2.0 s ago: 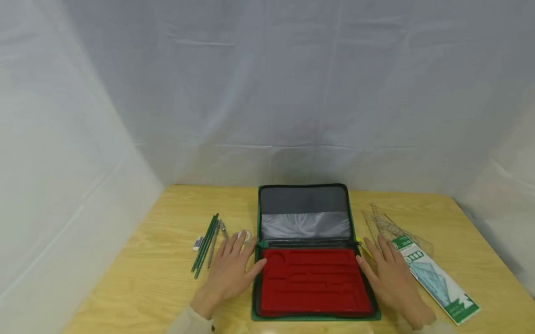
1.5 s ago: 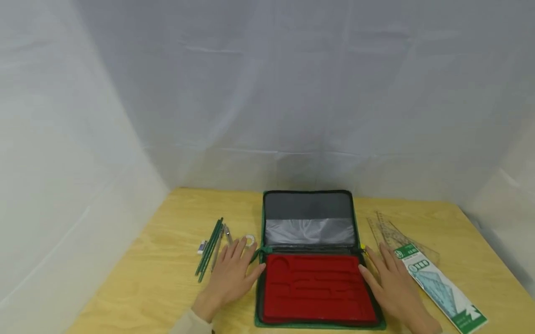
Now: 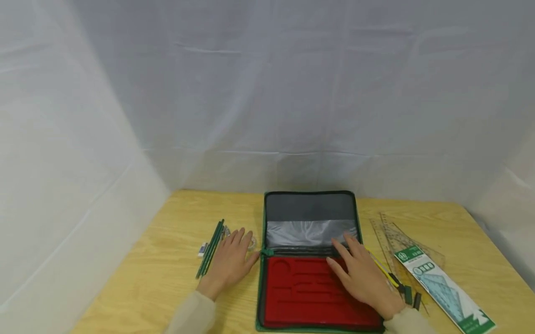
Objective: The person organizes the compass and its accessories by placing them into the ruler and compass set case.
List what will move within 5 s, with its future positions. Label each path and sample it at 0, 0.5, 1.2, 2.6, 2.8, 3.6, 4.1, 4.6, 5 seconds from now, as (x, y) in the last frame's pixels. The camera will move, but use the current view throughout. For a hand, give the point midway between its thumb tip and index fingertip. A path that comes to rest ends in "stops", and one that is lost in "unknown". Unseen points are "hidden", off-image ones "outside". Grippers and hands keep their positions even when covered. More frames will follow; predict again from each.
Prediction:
small white tape roll: (252, 242) (252, 242) (251, 244) (282, 265) stops
left hand: (249, 240) (247, 237) (246, 244) (278, 260) (277, 261) (266, 265) (266, 265) (266, 265) (265, 261)
right hand: (320, 246) (303, 243) unknown

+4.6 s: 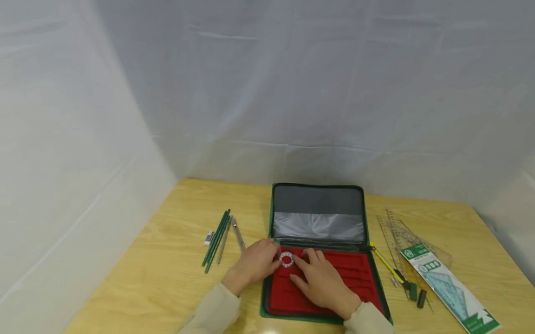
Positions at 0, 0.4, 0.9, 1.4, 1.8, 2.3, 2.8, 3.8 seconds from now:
silver metal compass: (238, 235) (238, 235) (241, 242) (244, 250) (244, 248) (243, 238) (241, 231) (255, 207)
left hand: (272, 257) (271, 253) (243, 232) (235, 236) (236, 237) (240, 237) (237, 232) (248, 210)
right hand: (284, 264) (285, 260) (288, 249) (284, 244) (285, 245) unknown

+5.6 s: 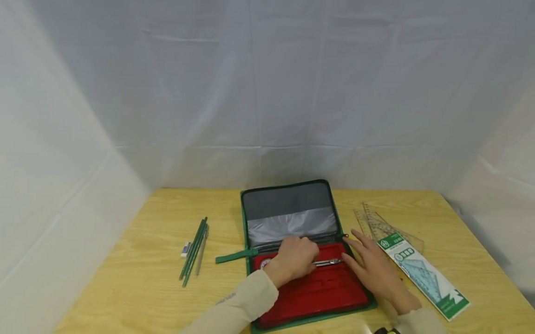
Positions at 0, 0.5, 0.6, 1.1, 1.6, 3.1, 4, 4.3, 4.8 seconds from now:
green zip case with red tray: (299, 251) (299, 251) (299, 251) (299, 250) (302, 245) (303, 240) stops
silver metal compass: (319, 263) (316, 266) (315, 266) (314, 265) (314, 261) (302, 259) stops
left hand: (304, 262) (291, 264) (293, 270) (299, 291) (296, 278) (255, 241) (197, 250) stops
right hand: (333, 244) (326, 254) (323, 260) (316, 273) (314, 271) (319, 249) (295, 244) unknown

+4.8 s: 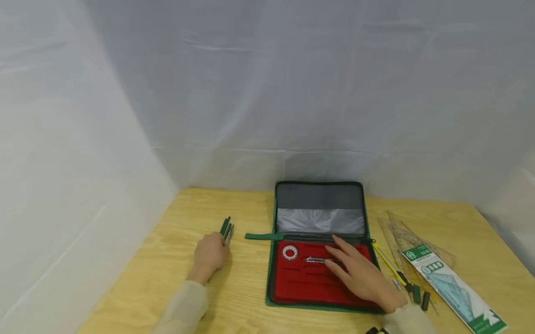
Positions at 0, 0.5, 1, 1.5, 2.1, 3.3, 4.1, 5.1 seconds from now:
silver metal divider compass: (228, 239) (248, 234) (299, 243) (339, 260) (346, 262) (340, 266) (335, 267) (333, 267)
left hand: (222, 246) (243, 234) (280, 243) (317, 255) (330, 259) (319, 275) stops
right hand: (317, 251) (327, 249) (342, 248) (355, 250) (358, 252) (334, 275) (328, 275) (326, 273)

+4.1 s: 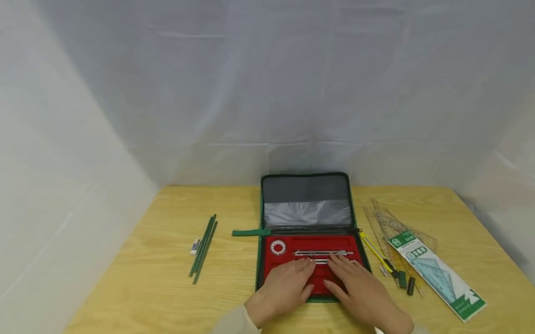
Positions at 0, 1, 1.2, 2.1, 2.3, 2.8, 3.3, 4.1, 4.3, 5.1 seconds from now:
green pencil: (206, 252) (206, 252) (206, 252) (206, 252) (206, 252) (207, 242) (213, 250) (257, 246) (279, 253) (322, 279)
left hand: (306, 271) (307, 268) (307, 268) (239, 244) (221, 245) (200, 253) (202, 254) (242, 251) (257, 257) (294, 276)
right hand: (316, 268) (314, 266) (314, 266) (301, 253) (297, 253) (296, 254) (299, 256) (319, 247) (325, 246) (338, 251)

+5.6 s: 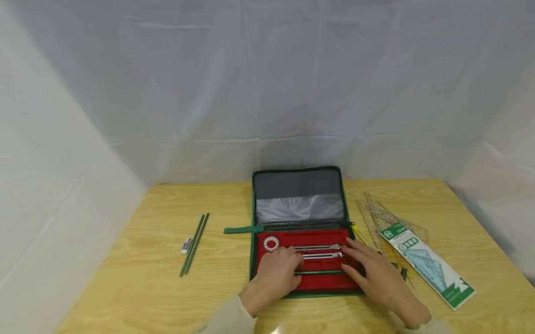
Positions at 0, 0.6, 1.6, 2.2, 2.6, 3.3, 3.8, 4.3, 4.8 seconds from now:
green pencil: (313, 273) (308, 272) (303, 275) stops
green pencil: (197, 243) (197, 243) (197, 243) (197, 243) (197, 243) (185, 238) (191, 246) (197, 245) (231, 237)
left hand: (289, 271) (269, 271) (267, 272) (255, 246) (231, 244) (201, 250) (190, 252) (194, 254) (222, 247)
right hand: (331, 256) (328, 271) (327, 267) (315, 245) (301, 244) (282, 248) (279, 251) (284, 251) (308, 235)

